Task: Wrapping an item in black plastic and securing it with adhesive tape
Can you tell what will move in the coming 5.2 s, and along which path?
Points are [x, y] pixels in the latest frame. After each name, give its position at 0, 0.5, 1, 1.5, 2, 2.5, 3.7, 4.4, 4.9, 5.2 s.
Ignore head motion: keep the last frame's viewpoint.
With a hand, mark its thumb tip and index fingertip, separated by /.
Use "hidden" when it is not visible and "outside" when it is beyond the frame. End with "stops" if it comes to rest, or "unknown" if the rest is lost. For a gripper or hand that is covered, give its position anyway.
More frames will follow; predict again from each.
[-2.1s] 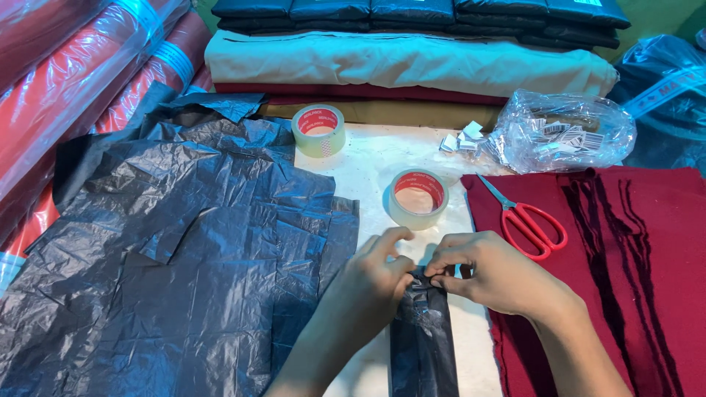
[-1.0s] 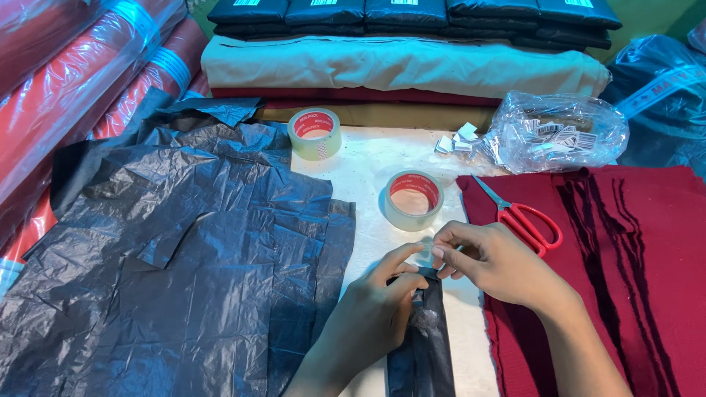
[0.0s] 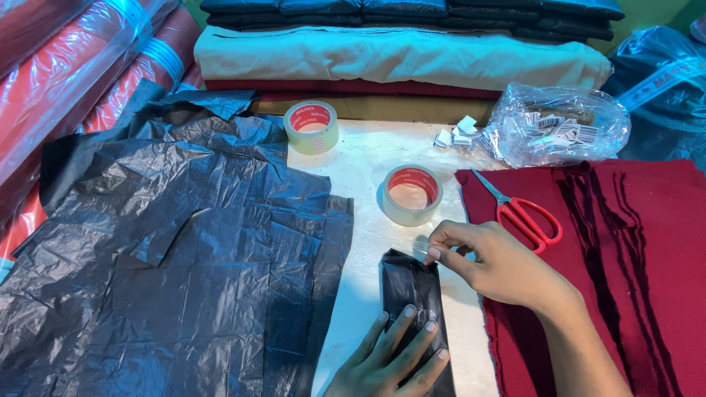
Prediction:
piece of clear tape: [421, 248] [414, 250] [417, 247] [434, 235] [434, 230] [428, 226] [422, 225] [416, 221] [416, 227] [423, 224]
left hand: [436, 384]/[446, 354] [442, 385]/[448, 346] [399, 259]/[397, 252] [395, 247]/[388, 249] [397, 258]/[392, 254] [394, 261]/[390, 250] [392, 256]/[393, 250] [390, 253]/[398, 242] stops
right hand: [431, 252]/[430, 262] [426, 254]/[429, 260] [428, 254]/[429, 257] [441, 240]/[445, 241] [433, 271]/[440, 231] [432, 258]/[434, 224] [431, 258]/[431, 221] [430, 255]/[425, 217] [428, 255]/[421, 226] [432, 260]/[427, 222]

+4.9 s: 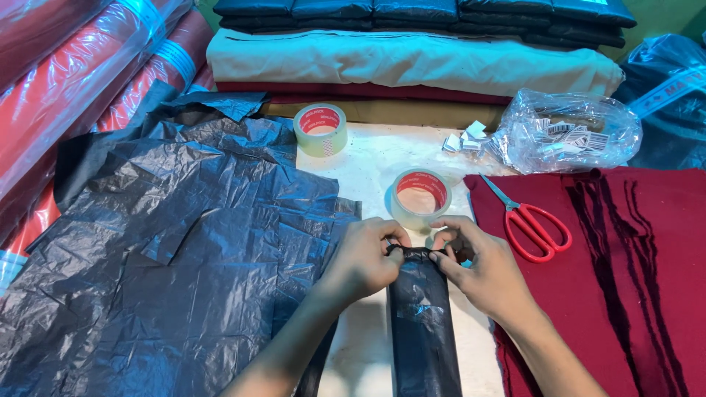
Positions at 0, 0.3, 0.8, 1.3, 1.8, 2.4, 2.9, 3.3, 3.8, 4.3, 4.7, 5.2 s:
piece of clear tape: [426, 229] [433, 227] [430, 231] [431, 242] [434, 255] [430, 262] [423, 254] [423, 255] [425, 256] [423, 257] [435, 256] [431, 259]
left hand: [398, 250]/[407, 247] [401, 252]/[408, 249] [396, 258]/[409, 254] [401, 268]/[400, 268] [410, 281]/[410, 257] [408, 282]/[416, 268] [419, 284]/[419, 258] [417, 263]/[410, 263] [417, 260]/[411, 260] [418, 268]/[412, 247] [427, 272]/[408, 261] [414, 269]/[412, 263]
right hand: [437, 258]/[431, 229] [442, 263]/[436, 225] [440, 260]/[436, 230] [446, 271]/[437, 231] [447, 261]/[441, 262] [452, 268]/[446, 274] [451, 268]/[446, 272] [449, 268]/[451, 274] [438, 255]/[435, 255] [434, 261]/[440, 264] [450, 251]/[452, 256] [443, 252]/[444, 261]

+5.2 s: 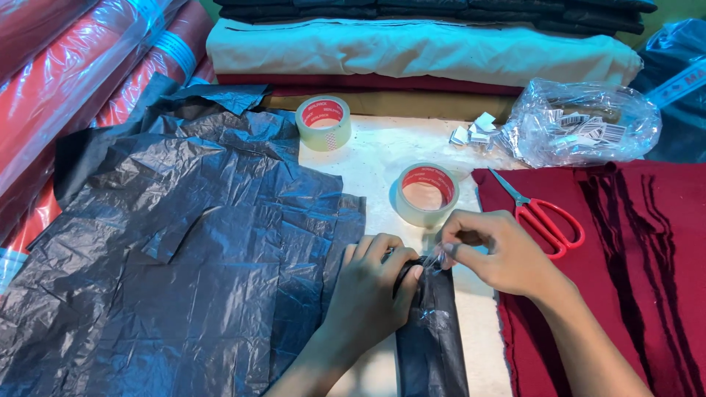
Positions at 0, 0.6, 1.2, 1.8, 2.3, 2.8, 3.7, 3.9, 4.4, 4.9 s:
piece of clear tape: [436, 258] [433, 261] [441, 328] [434, 335] [473, 222] [456, 222] [450, 227] [449, 230] [447, 238] [443, 236]
left hand: [419, 269]/[416, 262] [416, 272]/[417, 259] [418, 273]/[419, 256] [417, 271]/[419, 253] [412, 256]/[419, 249] [414, 250]/[408, 250] [423, 258]/[426, 259] [428, 259]/[427, 261] [427, 283]/[430, 268] [424, 283]/[435, 268]
right hand: [448, 251]/[450, 260] [442, 250]/[446, 256] outside/[459, 328] [441, 391]/[446, 347] [454, 258]/[481, 224] [443, 258]/[468, 221] [443, 267]/[458, 223] [444, 271]/[458, 226] [453, 281]/[458, 236] [467, 275]/[453, 230]

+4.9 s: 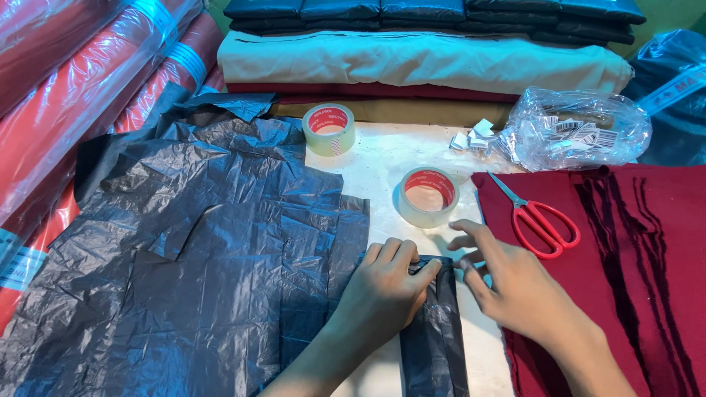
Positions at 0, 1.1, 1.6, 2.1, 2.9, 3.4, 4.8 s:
black plastic-wrapped package: [430, 331] [429, 331] [431, 328] [430, 328] [429, 329] [428, 329] [433, 315]
piece of clear tape: [440, 233] [429, 249] [426, 260] [421, 266] [419, 267] [423, 271] hidden
left hand: [423, 277]/[433, 263] [413, 275]/[421, 252] [414, 280]/[416, 267] [406, 285]/[424, 269] [404, 284]/[420, 272] [405, 282]/[400, 254] [431, 269]/[427, 283]
right hand: [463, 270]/[450, 227] [445, 247]/[445, 256] [431, 254]/[441, 259] [432, 254]/[434, 259] [435, 263]/[421, 260] [450, 284]/[454, 287] [446, 272]/[444, 278]

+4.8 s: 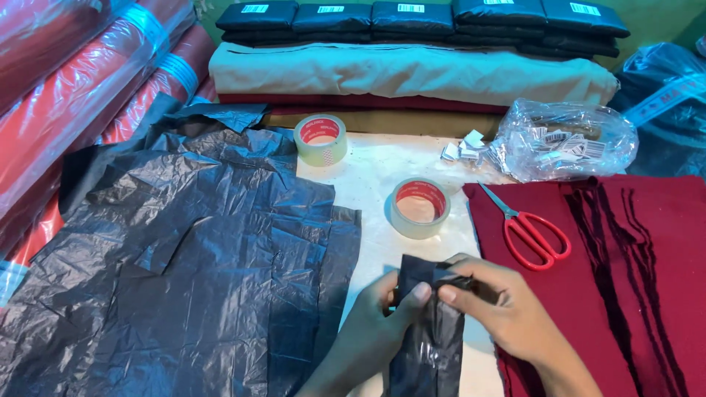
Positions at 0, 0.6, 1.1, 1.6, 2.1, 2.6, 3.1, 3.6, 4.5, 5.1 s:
left hand: [426, 287]/[422, 301] [430, 275]/[429, 286] [430, 272]/[436, 280] [415, 277]/[417, 296] [415, 271]/[408, 296] [419, 276]/[425, 279] [414, 276]/[422, 269] [414, 276]/[403, 275] [407, 280]/[409, 279] [410, 272]/[399, 272]
right hand: [442, 290]/[439, 296] [450, 266]/[447, 279] [451, 267]/[447, 281] [442, 270]/[434, 277] [452, 267]/[441, 267] [442, 277]/[442, 275] [450, 276]/[440, 266] [444, 269]/[448, 269] [450, 276]/[451, 274] [449, 272]/[453, 269]

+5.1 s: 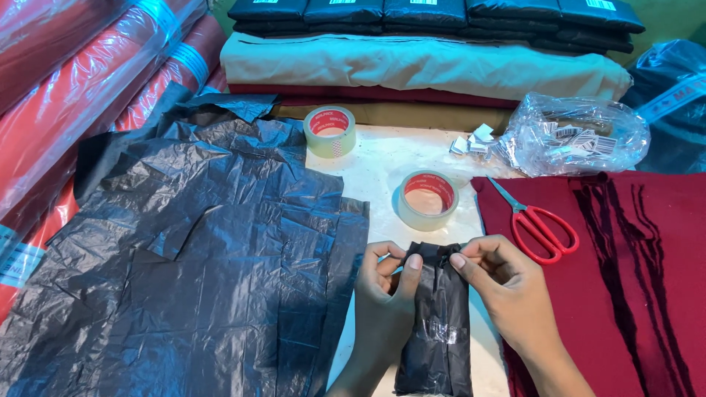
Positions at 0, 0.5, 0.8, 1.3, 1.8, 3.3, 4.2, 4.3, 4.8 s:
black plastic-wrapped package: [437, 320] [437, 324] [437, 326] [438, 323] [437, 326] [437, 343] stops
left hand: [418, 258]/[407, 260] [421, 263]/[424, 263] [423, 264]/[420, 260] [425, 264]/[414, 266] [421, 269]/[422, 263] [423, 284]/[424, 278] [423, 274]/[425, 270] [422, 278]/[422, 273] [424, 280]/[427, 282]
right hand: [456, 260]/[460, 258] [460, 264]/[456, 262] [457, 263]/[462, 262] [456, 264]/[458, 261] [456, 268]/[456, 264] [445, 294]/[442, 292] [441, 279]/[438, 273] [441, 279]/[437, 271] [444, 287]/[438, 283]

